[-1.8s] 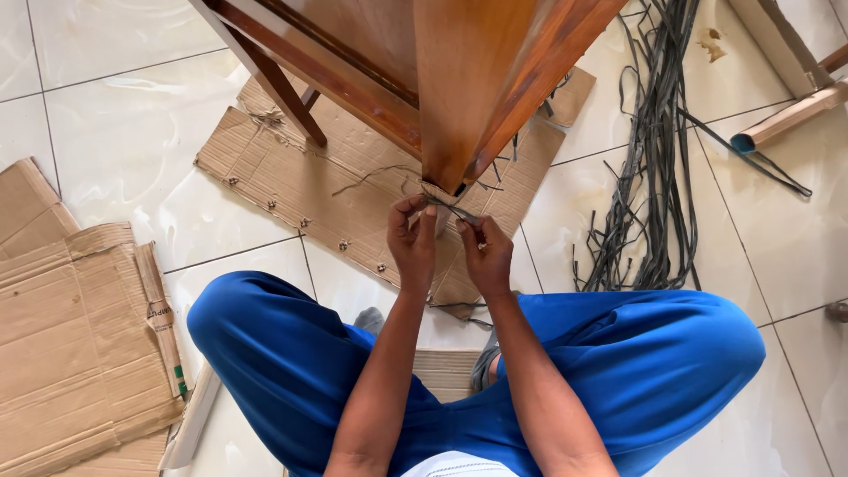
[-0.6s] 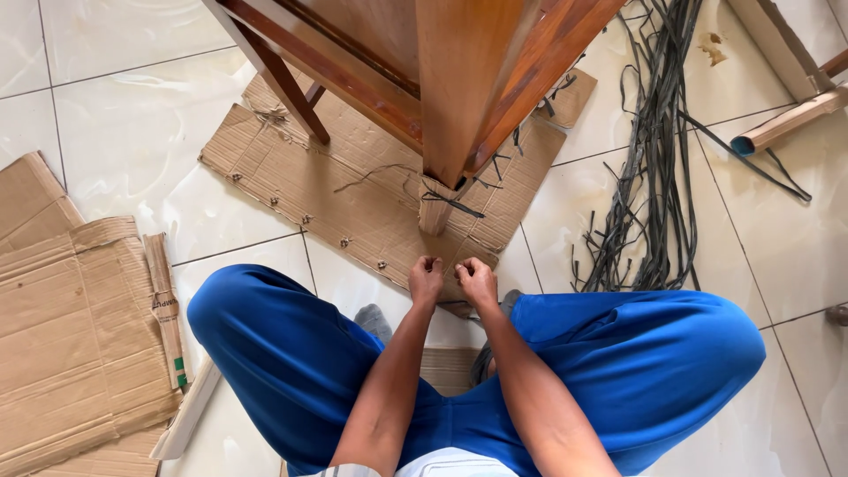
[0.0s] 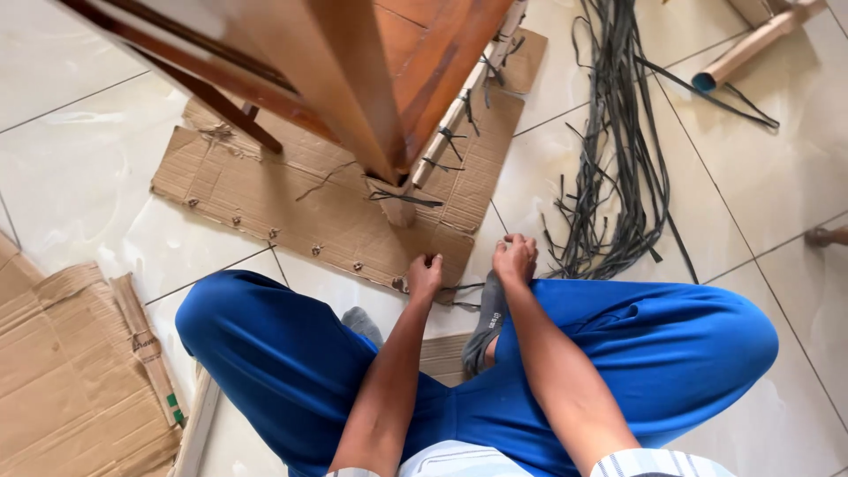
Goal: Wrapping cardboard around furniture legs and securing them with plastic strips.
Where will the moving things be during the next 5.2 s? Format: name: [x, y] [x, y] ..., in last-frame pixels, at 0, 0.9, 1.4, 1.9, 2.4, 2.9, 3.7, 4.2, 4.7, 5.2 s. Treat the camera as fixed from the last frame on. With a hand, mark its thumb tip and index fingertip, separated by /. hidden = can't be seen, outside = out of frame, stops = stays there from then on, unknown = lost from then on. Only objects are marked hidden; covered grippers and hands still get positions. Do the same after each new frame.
black plastic strip: hidden [594, 230] [547, 225] [469, 245] [454, 239] [451, 236] [438, 235] [425, 214] [396, 202] [394, 200]
left hand: [441, 257]/[437, 261] [465, 258]/[462, 259] [474, 256]/[472, 256] [471, 247]/[472, 250] [424, 229]/[420, 237] [405, 226]/[405, 232] [438, 236]/[436, 233] [387, 218]/[390, 217] [365, 189]/[380, 191] [365, 176]/[371, 172]
right hand: [501, 243]/[505, 241] [589, 237]/[586, 237] [541, 242]/[538, 239] [478, 264]/[480, 255] [483, 248]/[484, 253] [494, 237]/[497, 247] [443, 232]/[434, 234] [466, 206]/[465, 213] [421, 196]/[415, 201] [416, 223]/[412, 206]

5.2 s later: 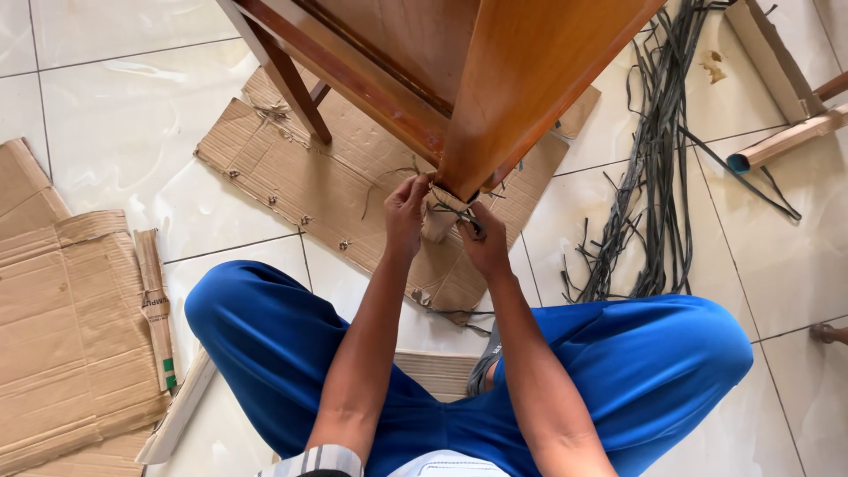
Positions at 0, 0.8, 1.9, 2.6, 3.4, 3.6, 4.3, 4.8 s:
left hand: [429, 170]/[434, 168] [438, 214]/[437, 220] [450, 227]/[443, 222] [455, 221]/[451, 225] [420, 203]/[443, 208] [447, 203]/[447, 206] [452, 225]/[449, 205] [446, 217]/[445, 211]

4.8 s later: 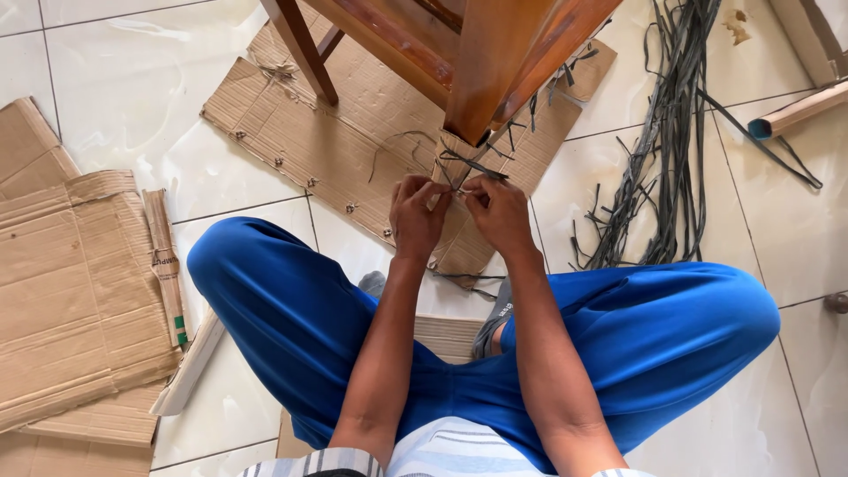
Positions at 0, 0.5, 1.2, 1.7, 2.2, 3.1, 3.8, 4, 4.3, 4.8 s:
left hand: [450, 196]/[449, 190] [443, 187]/[443, 186] [437, 172]/[437, 172] [443, 199]/[446, 194] [444, 197]/[448, 194] [450, 182]/[450, 180] [449, 182]/[452, 179] [449, 182]/[452, 179] [447, 183]/[453, 182] [444, 189]/[443, 170]
right hand: [470, 198]/[465, 190] [477, 180]/[480, 180] [477, 177]/[483, 182] [468, 190]/[470, 184] [459, 187]/[452, 179] [462, 188]/[458, 180] [461, 182]/[462, 179] [460, 184]/[458, 177] stops

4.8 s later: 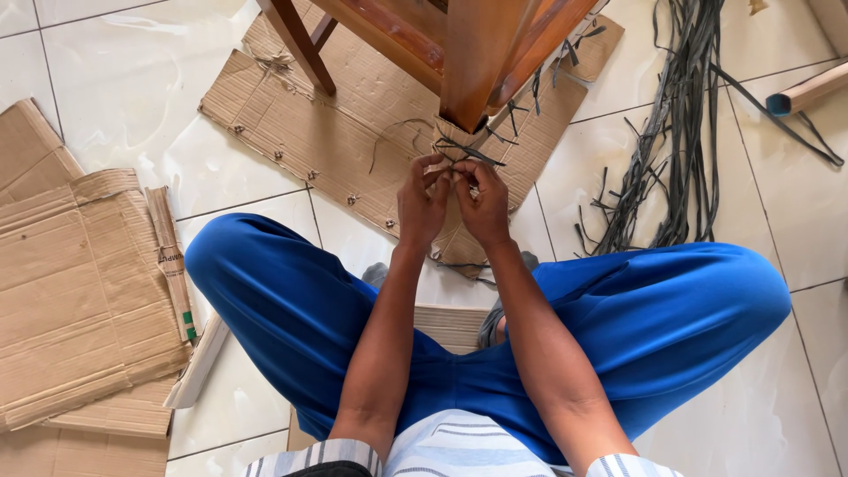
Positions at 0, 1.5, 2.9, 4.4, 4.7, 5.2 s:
left hand: [444, 179]/[443, 159] [448, 170]/[444, 164] [496, 247]/[492, 245] [509, 254]/[508, 256] [513, 257]/[512, 257] [504, 253]/[503, 254]
right hand: [459, 175]/[455, 168] [460, 186]/[464, 185] [543, 221]/[545, 219] [583, 269]/[581, 269] [610, 274]/[612, 273] [610, 227]/[615, 221]

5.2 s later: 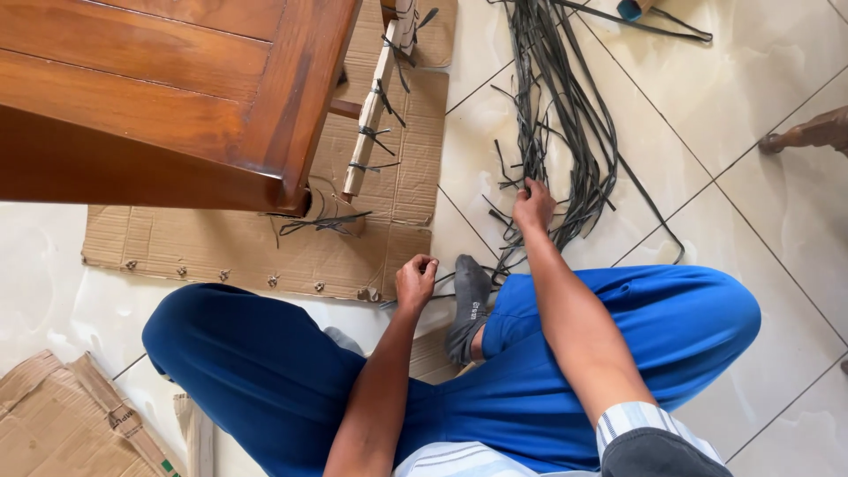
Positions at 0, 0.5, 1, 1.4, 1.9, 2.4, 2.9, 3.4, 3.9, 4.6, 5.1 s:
black plastic strip: [525, 186] [516, 197] [420, 233] [400, 229] [323, 211] [335, 230] [339, 238] [345, 242] [350, 237] [338, 240] [336, 242]
left hand: [434, 263]/[436, 263] [441, 262]/[441, 263] [430, 236]/[430, 230] [357, 246]/[363, 248] [296, 228]/[288, 202] [301, 243]/[301, 239] [325, 242]/[329, 238] [340, 239]/[340, 236] [348, 242]/[344, 239] [341, 251]/[339, 246] [333, 244]/[333, 243]
right hand: [523, 190]/[526, 181] [510, 201]/[524, 195] [435, 244]/[434, 243] [435, 209]/[437, 217] [329, 204]/[334, 210] [353, 206]/[353, 212] [347, 238]/[348, 235] [344, 233]/[347, 236] [350, 229]/[353, 231] [347, 244]/[334, 237] [341, 244]/[340, 242]

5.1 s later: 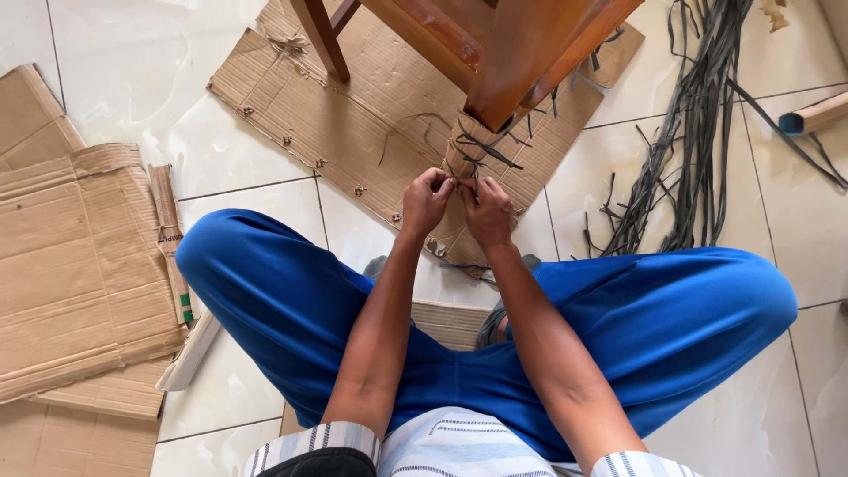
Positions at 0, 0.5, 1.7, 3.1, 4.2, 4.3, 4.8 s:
left hand: [455, 183]/[453, 182] [454, 176]/[454, 176] [452, 186]/[450, 184] [446, 179]/[458, 169] [457, 166]/[460, 167] stops
right hand: [463, 186]/[463, 184] [461, 184]/[463, 188] [472, 184]/[476, 180] [475, 179]/[477, 173] [471, 178]/[468, 175] stops

